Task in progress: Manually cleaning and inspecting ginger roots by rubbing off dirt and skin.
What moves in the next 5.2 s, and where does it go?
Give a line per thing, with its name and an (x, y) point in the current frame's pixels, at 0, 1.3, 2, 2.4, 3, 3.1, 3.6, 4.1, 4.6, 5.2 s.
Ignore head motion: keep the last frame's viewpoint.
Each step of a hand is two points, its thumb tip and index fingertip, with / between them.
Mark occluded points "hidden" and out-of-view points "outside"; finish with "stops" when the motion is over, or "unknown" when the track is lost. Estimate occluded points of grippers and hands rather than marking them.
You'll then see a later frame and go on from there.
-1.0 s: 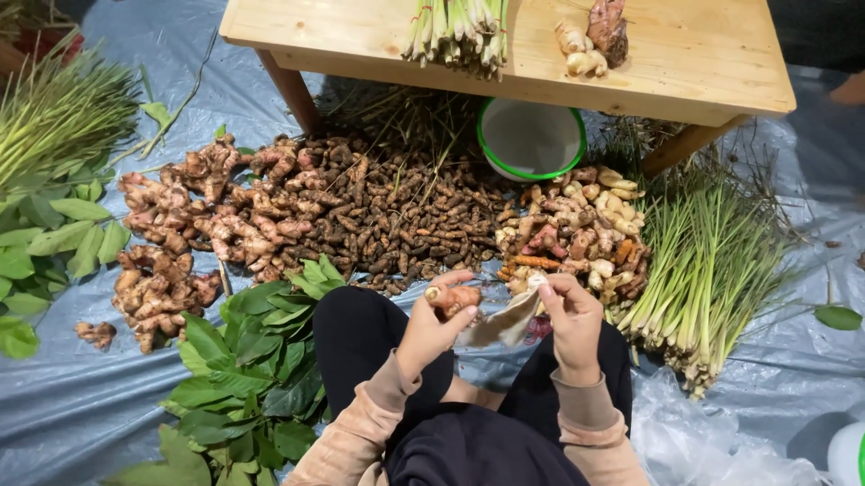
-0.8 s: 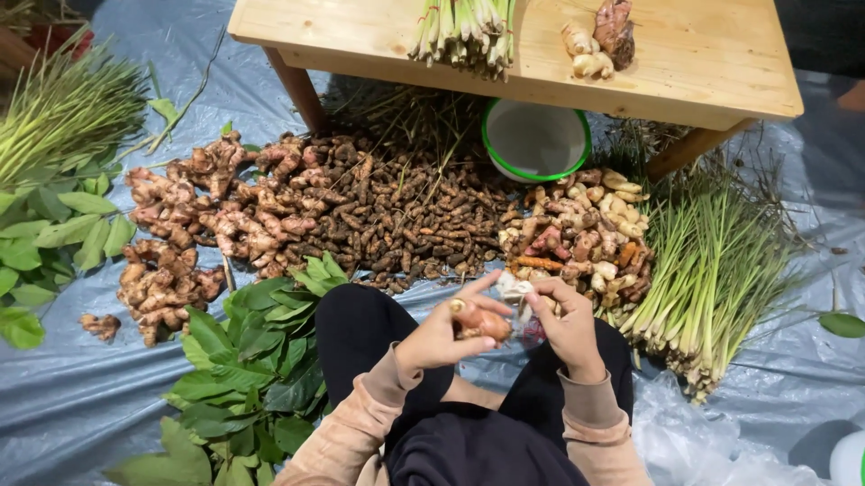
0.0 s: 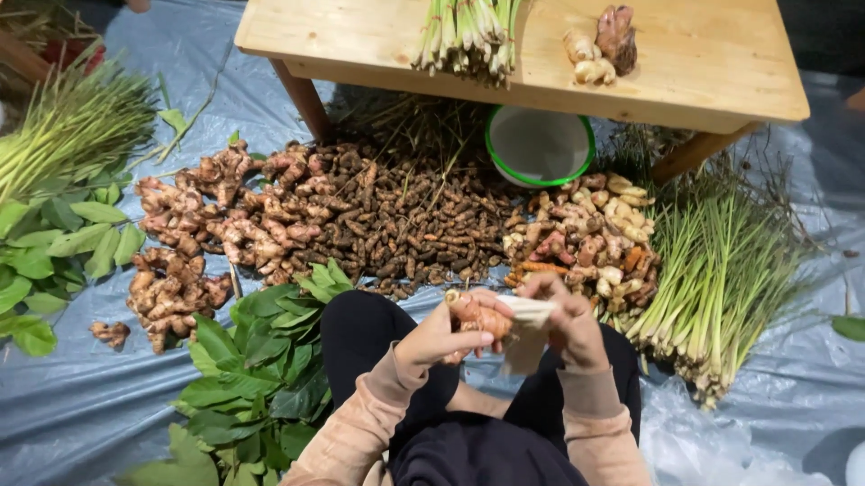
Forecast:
pinkish ginger root piece: (478, 315) (475, 278) (488, 296) (490, 299) (478, 297) (478, 300) (473, 301) (472, 312) (465, 301) (469, 304)
small white cloth: (527, 324) (496, 306) (531, 314) (510, 313) (511, 307) (511, 311) (511, 306) (513, 309) (507, 308) (503, 308)
left hand: (491, 339)/(507, 315) (435, 247)/(494, 250) (445, 265)/(506, 262) (467, 289)/(510, 287) (485, 318)/(498, 267) (491, 327)/(499, 271) (478, 330)/(495, 273) (480, 345)/(497, 280) (466, 337)/(486, 275) (481, 337)/(489, 273)
right hand: (547, 317)/(536, 322) (505, 321)/(486, 293) (537, 314)/(534, 298) (513, 320)/(505, 319) (482, 310)/(499, 306) (487, 309)/(498, 315) (497, 304)/(499, 311) (487, 316)/(497, 313) (486, 308)/(492, 311) (486, 305)/(493, 313)

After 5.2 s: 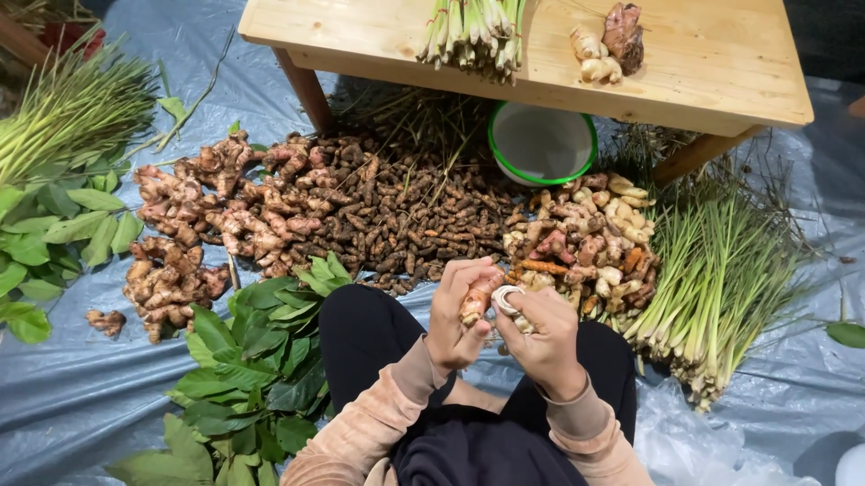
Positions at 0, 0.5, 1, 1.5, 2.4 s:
pinkish ginger root piece: (476, 300) (489, 311) (485, 311) (479, 288) (487, 314)
left hand: (487, 334)/(496, 270) (502, 339)/(504, 272) (484, 345)/(504, 278) (439, 290)/(491, 265) (496, 336)/(505, 281)
right hand: (492, 301)/(499, 310) (492, 308)/(502, 306) (503, 310)/(505, 314) (515, 305)/(512, 308) (507, 313)/(503, 295)

